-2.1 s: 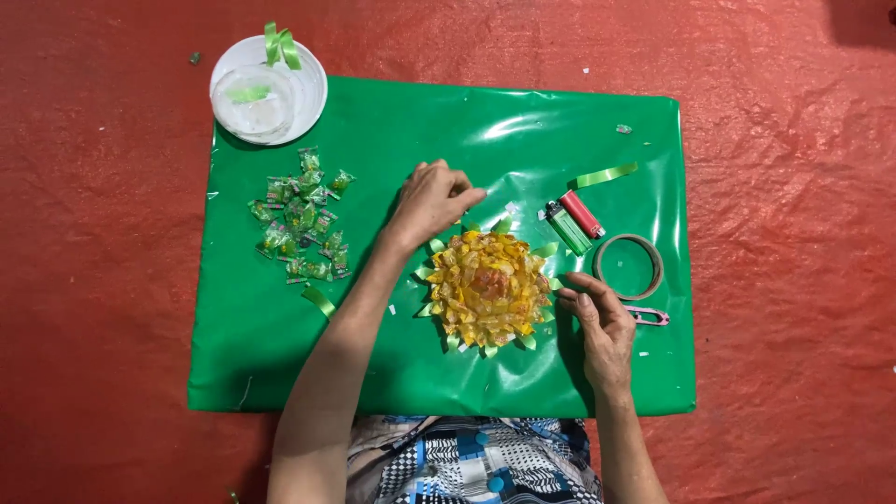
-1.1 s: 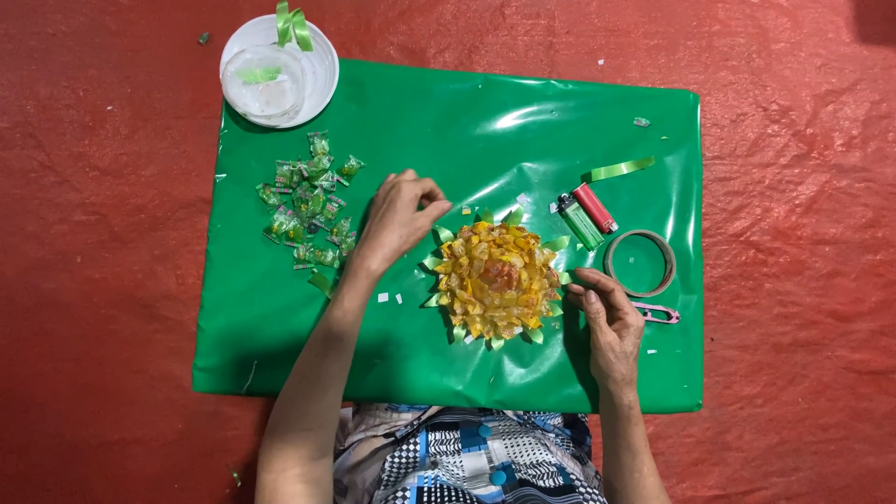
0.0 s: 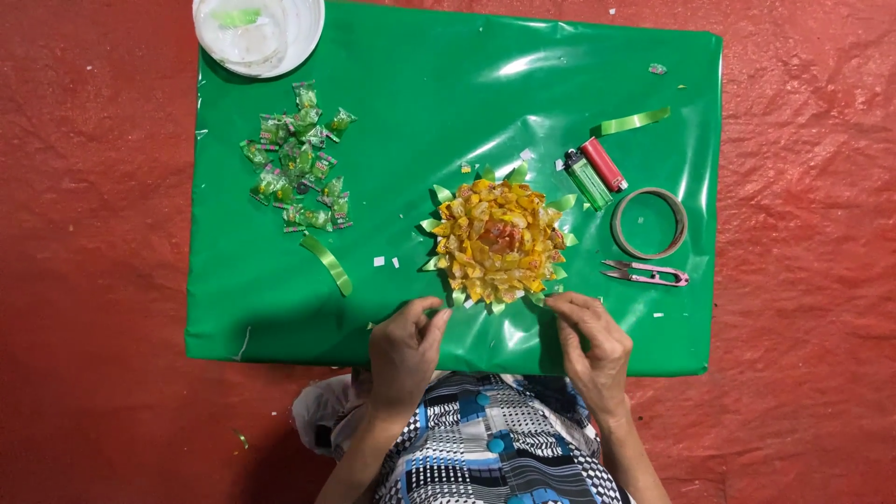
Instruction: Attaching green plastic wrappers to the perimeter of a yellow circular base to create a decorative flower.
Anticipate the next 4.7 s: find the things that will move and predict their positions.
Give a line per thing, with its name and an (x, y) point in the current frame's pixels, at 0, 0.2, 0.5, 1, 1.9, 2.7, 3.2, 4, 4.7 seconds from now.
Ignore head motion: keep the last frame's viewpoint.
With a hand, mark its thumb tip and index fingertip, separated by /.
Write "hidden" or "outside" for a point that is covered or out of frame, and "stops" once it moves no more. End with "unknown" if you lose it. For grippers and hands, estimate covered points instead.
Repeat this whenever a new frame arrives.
yellow candy-wrapper flower with green leaves: (500, 239) (500, 239) (500, 239) (500, 239) (497, 238) (502, 247) (505, 252) stops
left hand: (448, 313)/(442, 307) (450, 305)/(447, 307) (445, 300)/(446, 302) (366, 275)/(360, 257) (405, 199)/(397, 169) (408, 267)/(395, 228) (444, 229)/(454, 215) (509, 241)/(505, 231) (498, 233)/(495, 231)
right hand: (560, 314)/(549, 302) (557, 312)/(542, 302) (566, 309)/(548, 302) (618, 297)/(618, 278) (595, 272)/(597, 233) (600, 240)/(605, 202) (600, 258)/(607, 222) stops

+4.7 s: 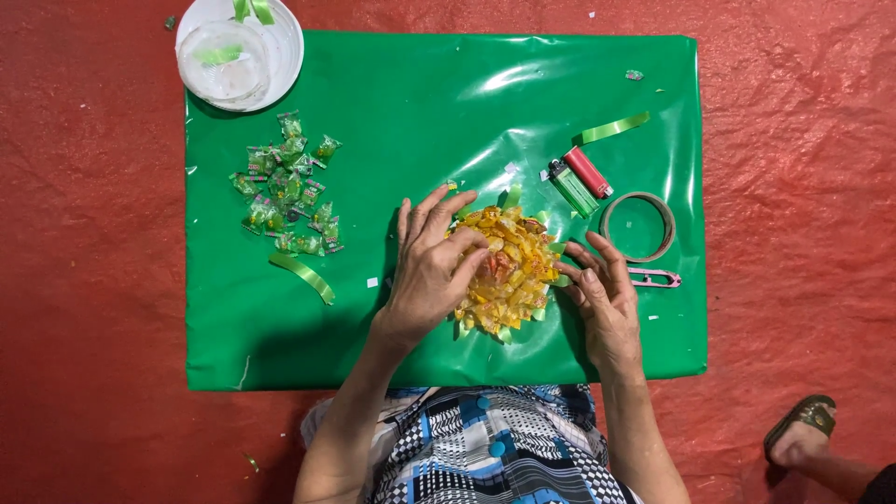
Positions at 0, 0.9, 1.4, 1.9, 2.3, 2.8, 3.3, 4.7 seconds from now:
left hand: (487, 250)/(484, 248) (503, 270)/(497, 263) (517, 276)/(522, 274) (503, 284)/(510, 284) (498, 284)/(499, 285) (506, 290)/(504, 300) (506, 303)/(494, 279) (432, 251)/(426, 250)

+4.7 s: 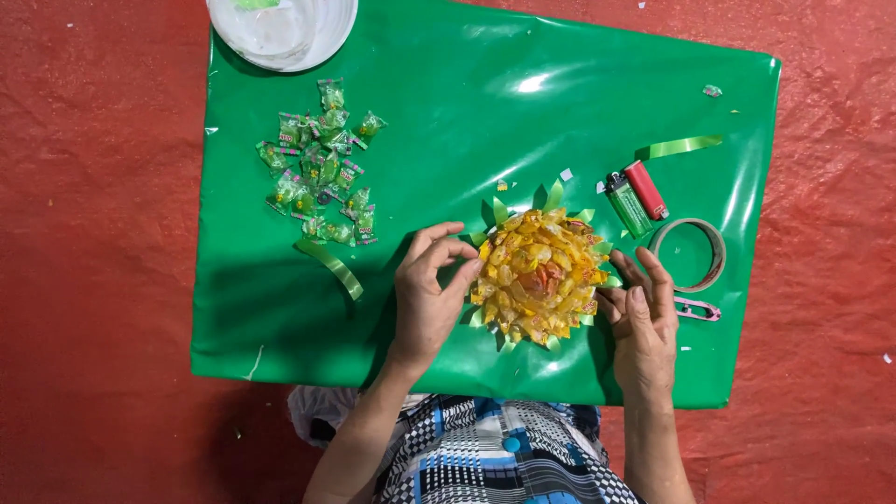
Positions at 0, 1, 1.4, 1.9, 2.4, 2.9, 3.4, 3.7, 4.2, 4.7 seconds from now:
left hand: (481, 260)/(474, 258) (470, 267)/(474, 265) (494, 274)/(505, 262) (498, 272)/(513, 266) (522, 294)/(533, 292) (443, 266)/(440, 241) (443, 262)/(448, 242) (444, 269)/(448, 251) (445, 281)/(449, 254) (441, 288)/(445, 233)
right hand: (637, 289)/(644, 252) (634, 292)/(642, 256) (635, 294)/(644, 255) (635, 294)/(643, 255) (637, 294)/(646, 255) (639, 299)/(646, 256) (627, 315)/(651, 277) (617, 317)/(647, 281) (625, 316)/(651, 283) (630, 318)/(655, 283)

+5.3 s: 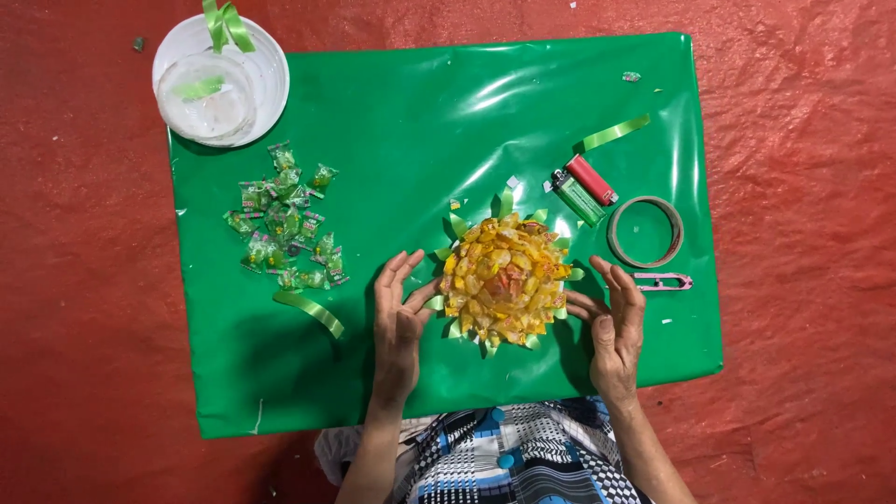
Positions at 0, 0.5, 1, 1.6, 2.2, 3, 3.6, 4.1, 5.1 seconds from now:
left hand: (399, 316)/(403, 255) (410, 321)/(399, 256) (427, 324)/(409, 260) (427, 324)/(407, 260) (505, 297)/(498, 285) (504, 286)/(505, 279) (510, 285)/(516, 270) (460, 265)/(468, 252) (482, 231)/(486, 236)
right hand: (606, 315)/(615, 269) (616, 306)/(620, 257) (602, 301)/(613, 256) (602, 309)/(618, 260) (601, 300)/(617, 256) stops

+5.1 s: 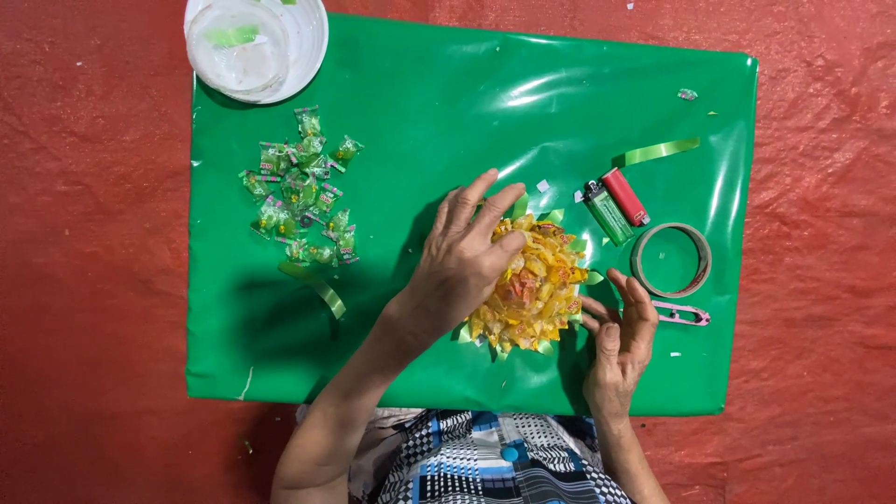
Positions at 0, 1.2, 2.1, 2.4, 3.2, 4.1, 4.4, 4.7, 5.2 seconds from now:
left hand: (506, 237)/(509, 244) (496, 251)/(492, 260) (511, 271)/(509, 266) (508, 272)/(513, 261) (533, 272)/(528, 267) (539, 284)/(538, 269) (532, 282)/(534, 272) (492, 299)/(492, 292) (510, 301)/(512, 286)

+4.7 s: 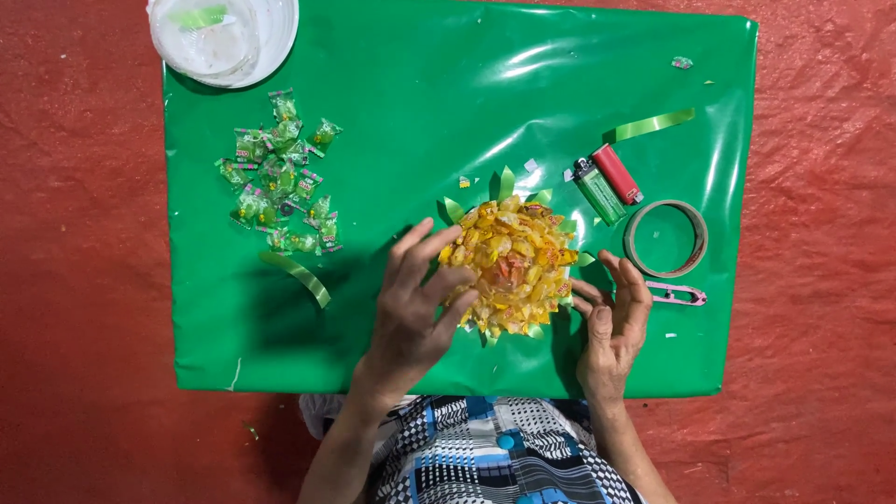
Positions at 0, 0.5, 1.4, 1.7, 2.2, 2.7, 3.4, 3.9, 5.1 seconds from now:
left hand: (476, 284)/(475, 276) (496, 285)/(496, 269) (465, 276)/(469, 267) (425, 275)/(431, 260) (436, 275)/(432, 274) (439, 266)/(432, 264) (438, 289)/(435, 288) (442, 295)/(438, 298) (461, 312)/(459, 305)

